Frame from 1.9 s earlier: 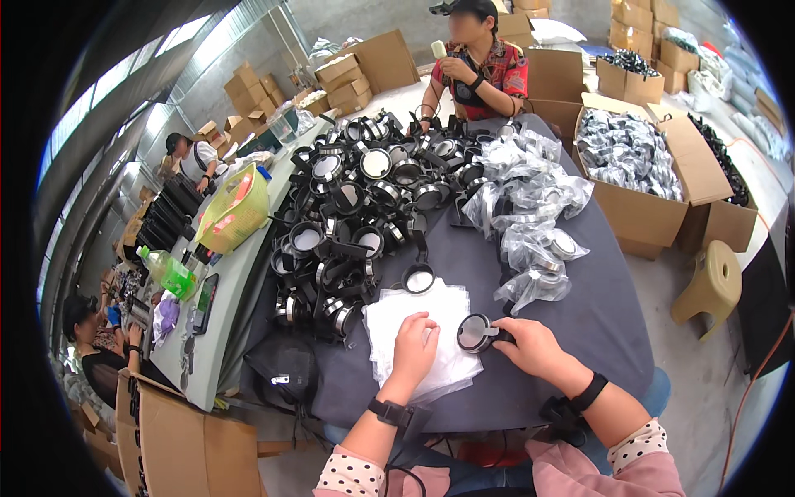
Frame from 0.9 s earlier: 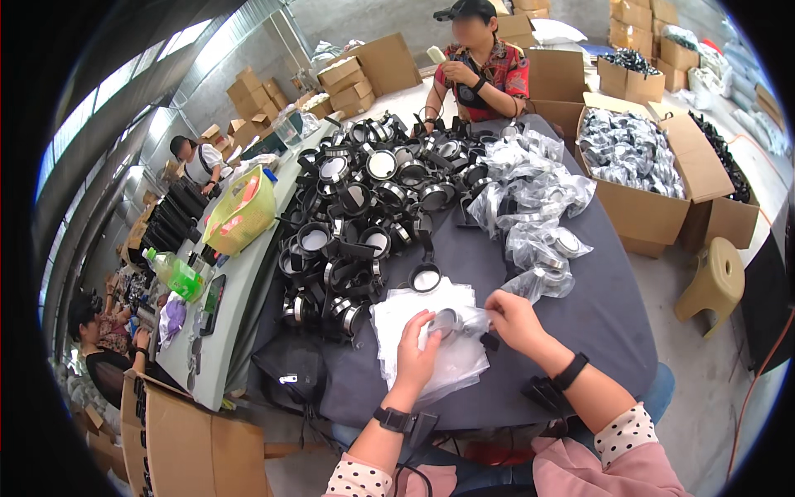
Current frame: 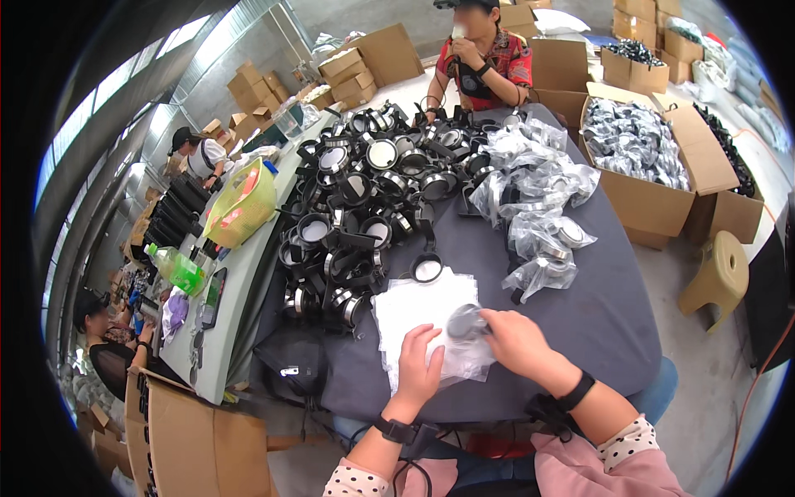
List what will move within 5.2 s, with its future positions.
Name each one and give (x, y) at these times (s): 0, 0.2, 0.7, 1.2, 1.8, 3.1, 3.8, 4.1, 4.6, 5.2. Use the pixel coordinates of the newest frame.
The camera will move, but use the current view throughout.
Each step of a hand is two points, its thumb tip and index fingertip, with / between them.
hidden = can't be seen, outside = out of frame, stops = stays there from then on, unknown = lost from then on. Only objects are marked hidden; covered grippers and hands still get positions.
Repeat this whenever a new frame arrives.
black and steel lid with handle: (468, 324) (544, 325) (567, 269) (575, 266) (575, 266) (575, 266) (575, 266) (575, 266) (575, 266) hidden
black and steel lid with handle: (427, 267) (427, 267) (427, 267) (424, 268) (447, 275) (455, 321) (480, 323) (487, 316) (595, 324) (576, 264)
clear plastic bag: (468, 332) (536, 321) (567, 270) (573, 269) (573, 269) (573, 269) (573, 269) (573, 269) (573, 269) hidden
clear plastic bag: hidden hidden hidden hidden (444, 332) (450, 324) (486, 326) (489, 319) (588, 320) (572, 263)
left hand: (444, 350)/(443, 334) (458, 350)/(456, 336) (463, 334)/(458, 323) (461, 327)/(457, 324) (459, 324)/(456, 323) (461, 326)/(461, 320) (458, 339)/(442, 312) (457, 338)/(449, 320) (465, 323)/(459, 316) (462, 324)/(454, 322)
right hand: (486, 339)/(489, 314) (555, 333)/(567, 311) (548, 283)/(564, 279) (449, 278)/(442, 268) (467, 278)/(474, 268) (468, 336)/(469, 313) (526, 337)/(523, 332) (499, 316)/(511, 291) (585, 335)/(601, 310) (574, 287)/(588, 257)

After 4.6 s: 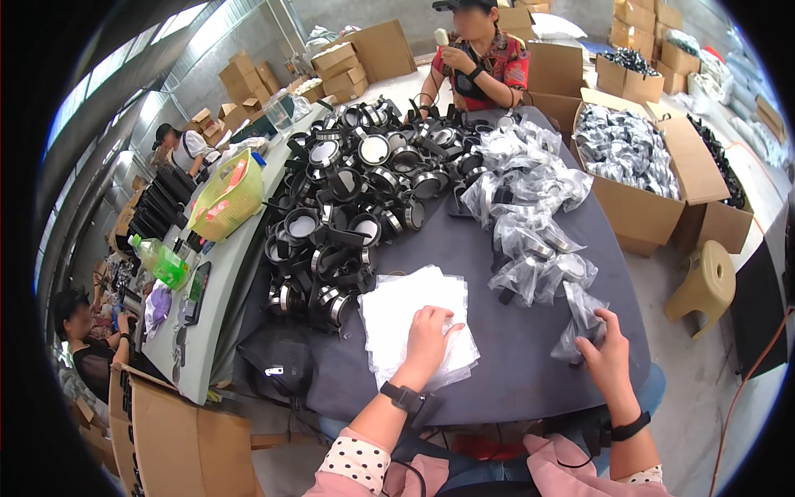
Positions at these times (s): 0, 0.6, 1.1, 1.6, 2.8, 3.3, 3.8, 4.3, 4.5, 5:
black and steel lid with handle: (588, 329) (570, 269) hidden hidden (582, 270) stops
black and steel lid with handle: hidden hidden (419, 211) (433, 235) (494, 326) (480, 303) (471, 324) (470, 327) (472, 327) (457, 323)
clear plastic bag: (581, 324) (567, 268) hidden hidden (575, 272) stops
left hand: (456, 324)/(450, 317) (453, 325)/(445, 323) (459, 326)/(455, 325) (462, 322)/(456, 320) (446, 327)/(441, 323) (444, 332)/(442, 330) (432, 324)/(431, 322) (427, 317)/(427, 317) (422, 318)/(416, 309) (442, 325)/(440, 321)
right hand: (578, 339)/(593, 315) (567, 292)/(582, 263) (423, 227)/(427, 205) (425, 241)/(435, 224) (520, 347)/(521, 321) (506, 326)/(510, 310) (496, 339)/(497, 321) (497, 347)/(497, 329) (499, 346)/(500, 328) (481, 341)/(483, 324)

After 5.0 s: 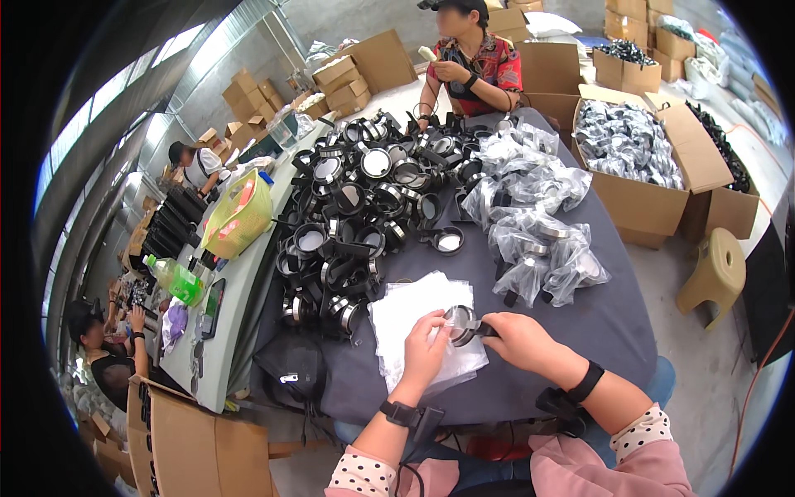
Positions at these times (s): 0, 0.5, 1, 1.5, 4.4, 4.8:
black and steel lid with handle: (462, 326) (452, 335) (454, 332) (488, 310) (582, 266) (582, 266)
black and steel lid with handle: (447, 240) (447, 240) (447, 240) (447, 240) (534, 330) (530, 321)
clear plastic bag: (451, 334) (454, 342) (465, 339) (486, 309) (578, 274) (578, 274)
left hand: (448, 328)/(446, 324) (460, 342)/(444, 318) (466, 360)/(457, 355) (447, 340)/(444, 336) (465, 341)/(463, 341) (463, 339)/(460, 336)
right hand: (486, 342)/(488, 325) (475, 325)/(467, 310) (501, 324)/(497, 322) (511, 314)/(521, 315) (527, 382)/(528, 363) (535, 358)/(546, 343)

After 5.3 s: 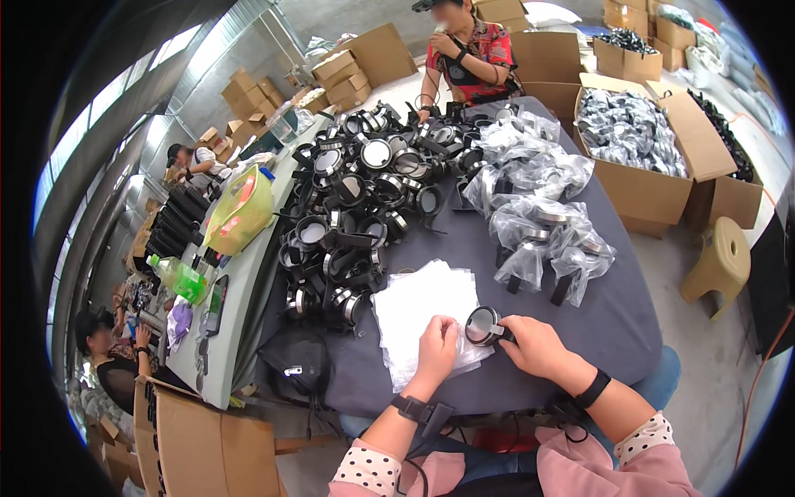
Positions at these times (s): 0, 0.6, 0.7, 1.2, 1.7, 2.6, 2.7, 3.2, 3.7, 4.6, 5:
black and steel lid with handle: (484, 327) (477, 333) (480, 331) (456, 328) (462, 303) (466, 299) (464, 300) (465, 300) (461, 302) (549, 321) (596, 286)
clear plastic bag: (452, 338) (456, 335) (464, 332) (464, 330) (468, 303) (471, 301) (469, 302) (470, 302) (465, 302) (546, 327) (596, 286)
left hand: (455, 326)/(454, 326) (474, 318)/(471, 314) (480, 319)/(479, 315) (482, 346)/(452, 321) (489, 338)/(471, 334) (491, 334)/(473, 323) (490, 337)/(472, 325) (485, 334)/(471, 323) (488, 338)/(487, 335) (457, 326)/(453, 319) (473, 314)/(464, 308)
right hand: (503, 344)/(504, 325) (510, 343)/(503, 328) (504, 339)/(497, 317) (488, 311)/(495, 313) (503, 315)/(512, 322) (503, 325)/(512, 328) (502, 326)/(512, 330) (503, 326)/(513, 328) (498, 329)/(508, 330) (565, 337)/(572, 304) (591, 299)/(610, 273)

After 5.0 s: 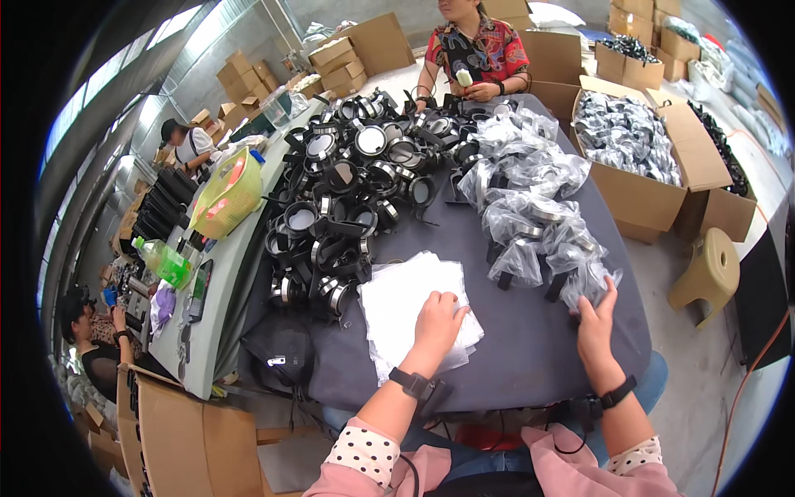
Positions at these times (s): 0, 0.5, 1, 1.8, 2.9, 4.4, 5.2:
black and steel lid with handle: (589, 287) (581, 274) (587, 266) stops
black and steel lid with handle: hidden hidden (459, 181) (486, 236) (472, 302) (452, 290) (471, 296)
clear plastic bag: (589, 287) (580, 274) (587, 267) stops
clear plastic bag: hidden hidden hidden hidden (439, 329) (464, 297) (471, 298)
left hand: (462, 309)/(454, 302) (458, 308)/(453, 308) (458, 308)/(453, 311) (460, 309)/(451, 309) (448, 315)/(447, 314) (438, 322)/(420, 298) (434, 318)/(431, 301)
right hand: (583, 300)/(602, 275) (567, 291)/(592, 254) (454, 223)/(454, 198) (519, 266)/(508, 261) (495, 322)/(498, 302) (491, 322)/(499, 321) (479, 324)/(484, 290)

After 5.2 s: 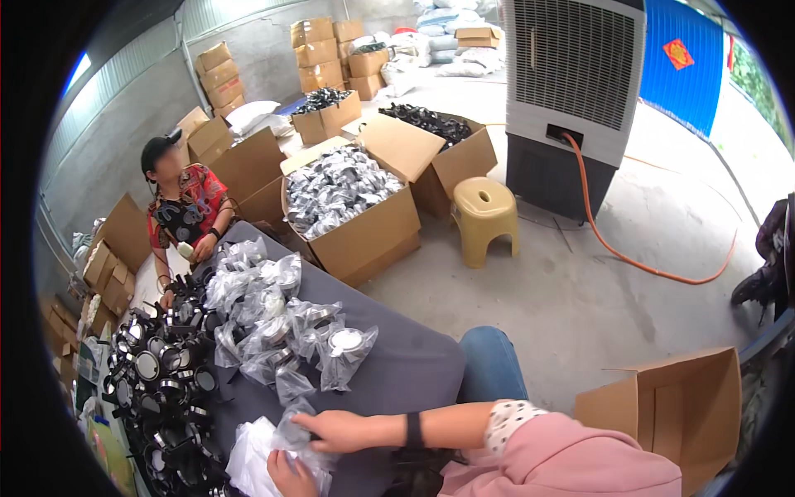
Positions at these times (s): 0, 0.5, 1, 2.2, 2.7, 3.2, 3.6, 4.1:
black and steel lid with handle: (296, 429) (349, 370) (349, 365) stops
clear plastic bag: (297, 430) (350, 374) (346, 372) stops
right hand: (319, 442)/(300, 416) (341, 388)/(347, 360) (335, 396)/(332, 355) (336, 405)/(332, 391) (336, 399)/(334, 386) stops

